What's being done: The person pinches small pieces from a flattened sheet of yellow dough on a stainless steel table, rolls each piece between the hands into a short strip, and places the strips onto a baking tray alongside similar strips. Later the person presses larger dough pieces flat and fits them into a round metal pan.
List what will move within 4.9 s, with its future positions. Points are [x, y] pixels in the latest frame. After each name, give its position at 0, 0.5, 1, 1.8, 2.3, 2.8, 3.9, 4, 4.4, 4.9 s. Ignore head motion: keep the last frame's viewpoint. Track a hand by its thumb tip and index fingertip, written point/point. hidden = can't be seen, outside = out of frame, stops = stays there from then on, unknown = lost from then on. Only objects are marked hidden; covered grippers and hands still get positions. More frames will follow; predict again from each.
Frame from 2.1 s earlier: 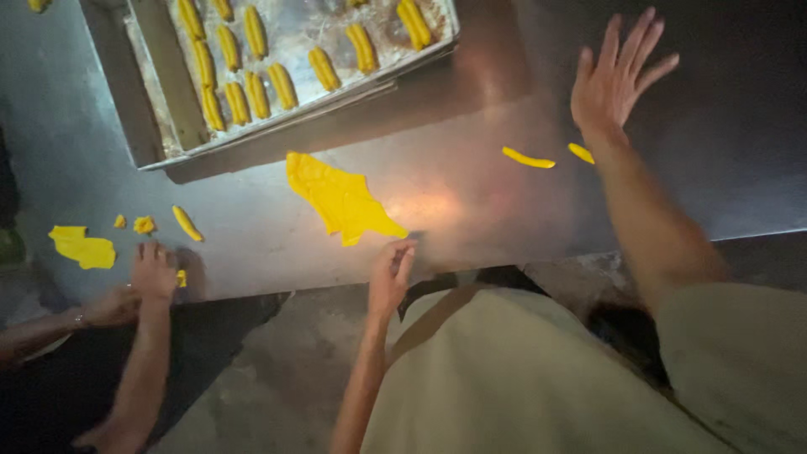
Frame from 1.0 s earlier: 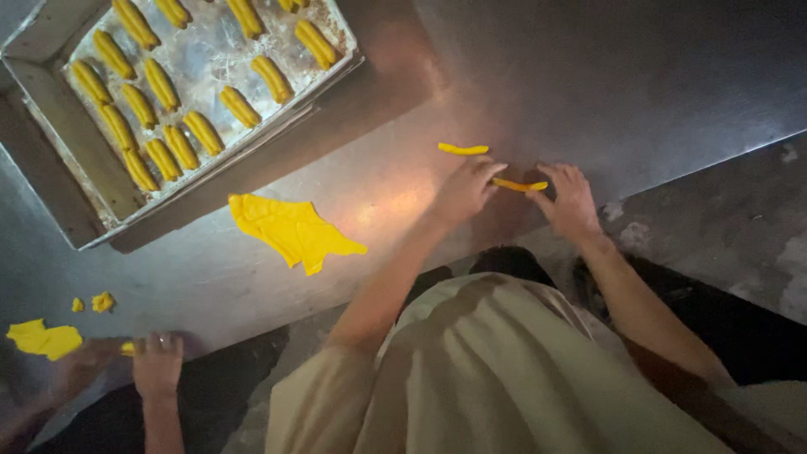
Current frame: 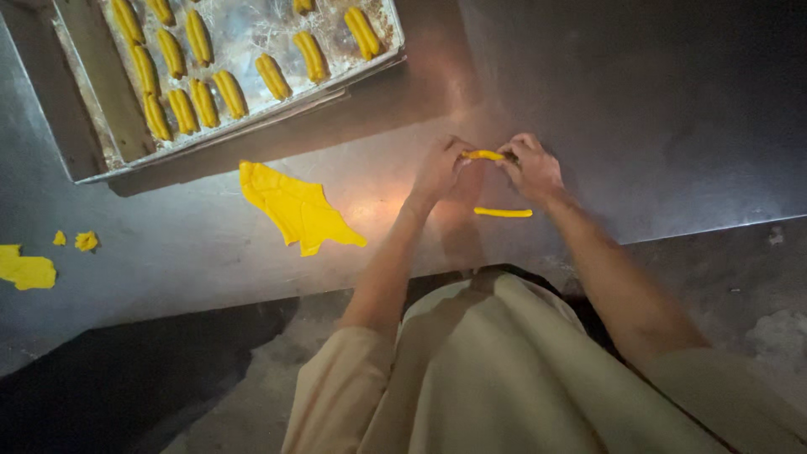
ragged yellow dough sheet: [298, 208] [298, 208] [298, 208] [298, 208] [298, 208] [298, 208] [298, 204] [300, 207] [342, 217] [451, 193]
yellow dough strip: [483, 155] [499, 195] [498, 194] [501, 210] [399, 226] outside [231, 11] stops
yellow dough strip: [503, 212] [503, 212] [503, 212] [501, 215] [405, 230] outside [241, 6] stops
left hand: [473, 159]/[475, 146] [465, 196]/[470, 186] [460, 211]/[465, 192] [486, 209]/[495, 199] [408, 226]/[406, 205] [305, 280]/[304, 269] [267, 175]/[253, 177] [265, 172]/[271, 172] [357, 226]/[342, 207] [412, 221]/[417, 216]
right hand: [499, 161]/[504, 149] [527, 204]/[530, 193] [518, 202]/[518, 195] [509, 209]/[510, 194] [430, 221]/[424, 211] outside [359, 199]/[357, 191] [357, 202]/[356, 193] [363, 221]/[354, 205] [483, 164]/[480, 154]

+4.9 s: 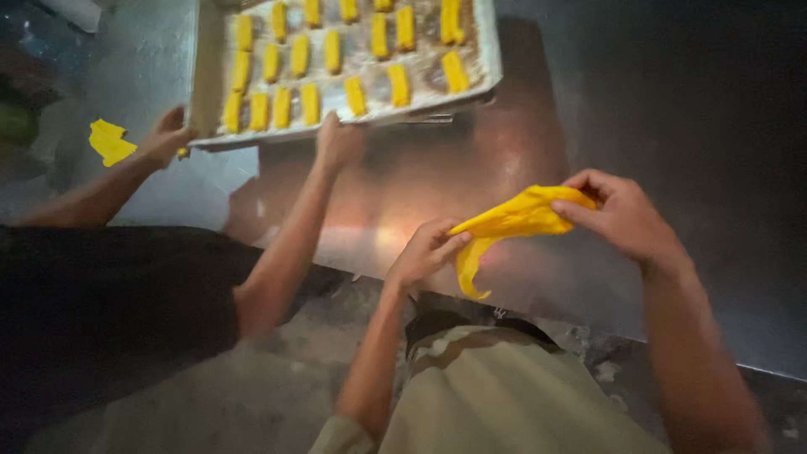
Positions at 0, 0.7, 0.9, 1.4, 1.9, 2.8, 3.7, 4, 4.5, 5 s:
ragged yellow dough sheet: [520, 218] [438, 224] [423, 193] [400, 179] stops
small yellow dough piece: hidden hidden hidden [472, 201] [525, 218] [523, 175] [590, 186] [547, 198] [553, 214] [543, 216]
left hand: [464, 240]/[468, 239] [402, 213]/[400, 201] [398, 192]/[382, 156] [441, 193]/[447, 169] [524, 218]/[528, 218] [515, 183]/[516, 193] [474, 218]/[484, 222] [524, 214]/[523, 208] [526, 216]/[534, 209] [483, 252]/[483, 249]
right hand: [555, 207]/[554, 200] [478, 215]/[479, 211] [455, 190]/[462, 186] [471, 206]/[475, 201] [535, 214]/[536, 211] [540, 158]/[528, 191] [534, 221]/[564, 197] [546, 222]/[562, 206] [550, 226]/[552, 214] [558, 189]/[572, 178]

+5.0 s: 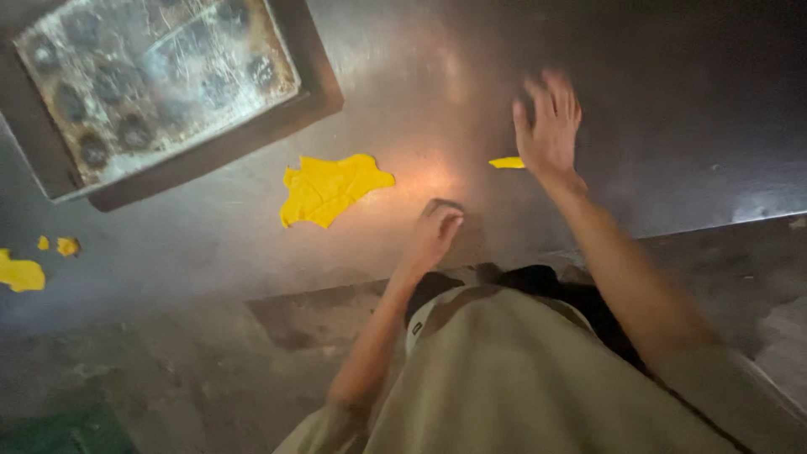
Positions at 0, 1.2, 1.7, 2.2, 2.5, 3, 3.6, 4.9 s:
small yellow dough piece: [509, 163] [487, 181] [502, 203] [479, 108] [458, 83] stops
left hand: [458, 222]/[457, 216] [373, 256]/[372, 252] [381, 250]/[382, 245] [377, 245]/[378, 239] [343, 251]/[343, 243] [320, 194]/[319, 185] [349, 216]/[347, 202] [419, 217]/[409, 207]
right hand: [517, 107]/[531, 83] [507, 148]/[522, 146] [508, 204]/[523, 180] [540, 115]/[531, 99] [487, 119]/[489, 86] [385, 141]/[384, 128] [373, 199]/[368, 202] [442, 243]/[442, 237]

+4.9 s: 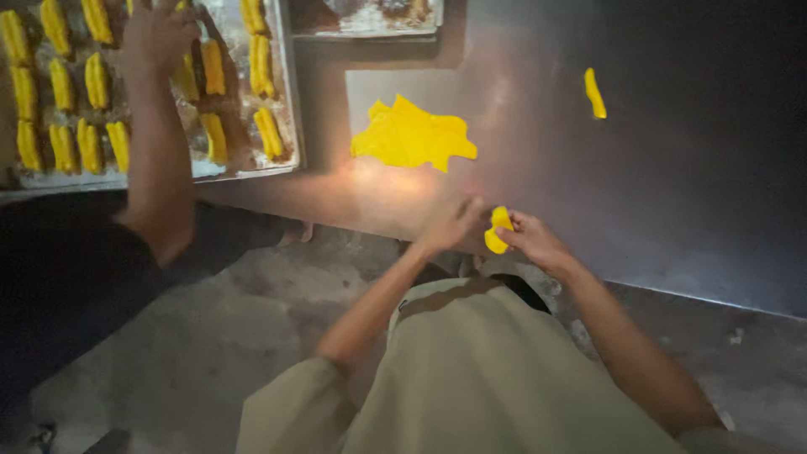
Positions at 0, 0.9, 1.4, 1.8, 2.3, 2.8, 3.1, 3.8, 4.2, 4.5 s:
small yellow dough piece: [594, 93] [594, 93] [594, 93] [594, 93] [594, 93] [594, 93] [594, 93] [584, 126] [561, 204] [541, 210]
small yellow dough piece: [499, 230] [518, 199] [606, 138] [572, 185] [572, 185] [529, 202] [535, 177] [538, 218] stops
left hand: [484, 200]/[476, 189] [516, 215]/[513, 195] [492, 191]/[496, 181] [502, 200]/[498, 193] [517, 219]/[533, 205] [474, 226]/[482, 221] [454, 225]/[462, 220] [506, 190]/[513, 173] [535, 206]/[536, 196] [514, 214]/[526, 199]
right hand: [495, 231]/[492, 226] [529, 195]/[518, 201] [597, 161]/[598, 154] [530, 227]/[545, 204] [550, 222]/[549, 208] [516, 191]/[541, 159] [538, 153]/[570, 128] [582, 141]/[585, 132] [564, 213]/[562, 204] [539, 231]/[549, 210]

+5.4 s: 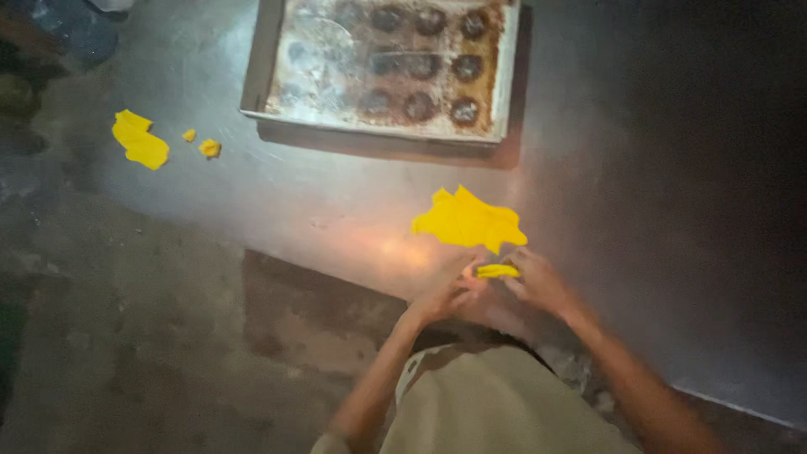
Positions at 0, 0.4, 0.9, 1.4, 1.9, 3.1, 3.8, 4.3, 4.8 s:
ragged yellow dough sheet: [469, 221] [469, 221] [469, 221] [475, 226] [471, 234] [310, 182] hidden hidden hidden
small yellow dough piece: [498, 269] [484, 87] [469, 109] stops
small yellow dough piece: [498, 274] [484, 91] [474, 111] stops
left hand: [471, 283]/[473, 266] [367, 272]/[371, 262] [365, 260]/[370, 253] [438, 211]/[448, 196] [470, 217]/[477, 205] [365, 220]/[364, 195] [641, 293]/[649, 272] [658, 283]/[659, 267] outside
right hand: [503, 277]/[504, 263] [480, 104]/[498, 98] [539, 184]/[547, 185] [510, 224]/[521, 215] [495, 231]/[491, 222] [431, 235]/[435, 223] [679, 449]/[676, 440] outside outside

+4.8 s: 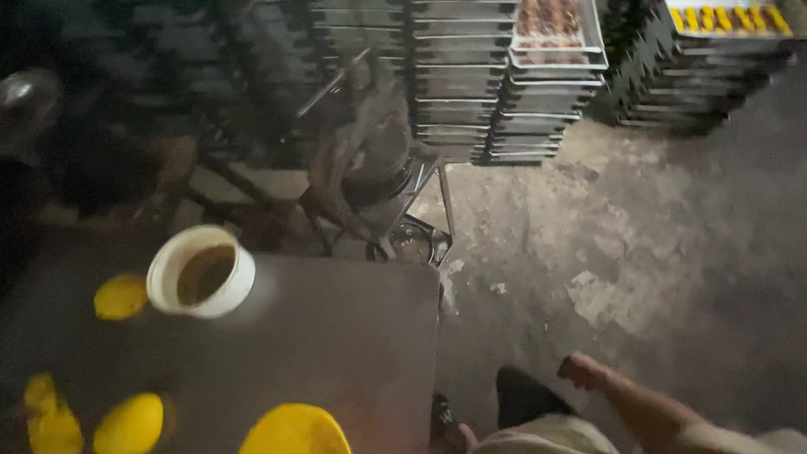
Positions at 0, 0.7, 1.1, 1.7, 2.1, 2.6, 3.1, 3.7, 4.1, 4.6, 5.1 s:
round metal pan: [382, 183] [382, 183] [393, 204] [505, 250] [409, 295] [330, 364] [327, 357] [324, 361] [326, 368] [328, 367] [320, 369]
left hand: [333, 418]/[331, 416] [366, 340]/[366, 343] [407, 447]/[404, 447] outside outside/[388, 448] [374, 426]/[343, 426] [379, 393]/[362, 400] [382, 404]/[351, 392] [385, 409]/[350, 397] [385, 411]/[350, 397] [307, 437]/[271, 451]
right hand: [545, 347]/[552, 349] [430, 172]/[428, 200] [423, 182]/[418, 190] [539, 273]/[538, 275] [458, 269]/[459, 268] [416, 357]/[384, 340] [414, 357]/[387, 340] [336, 365]/[307, 351] [209, 300]/[200, 298] [169, 319]/[155, 315] [319, 349]/[299, 359]

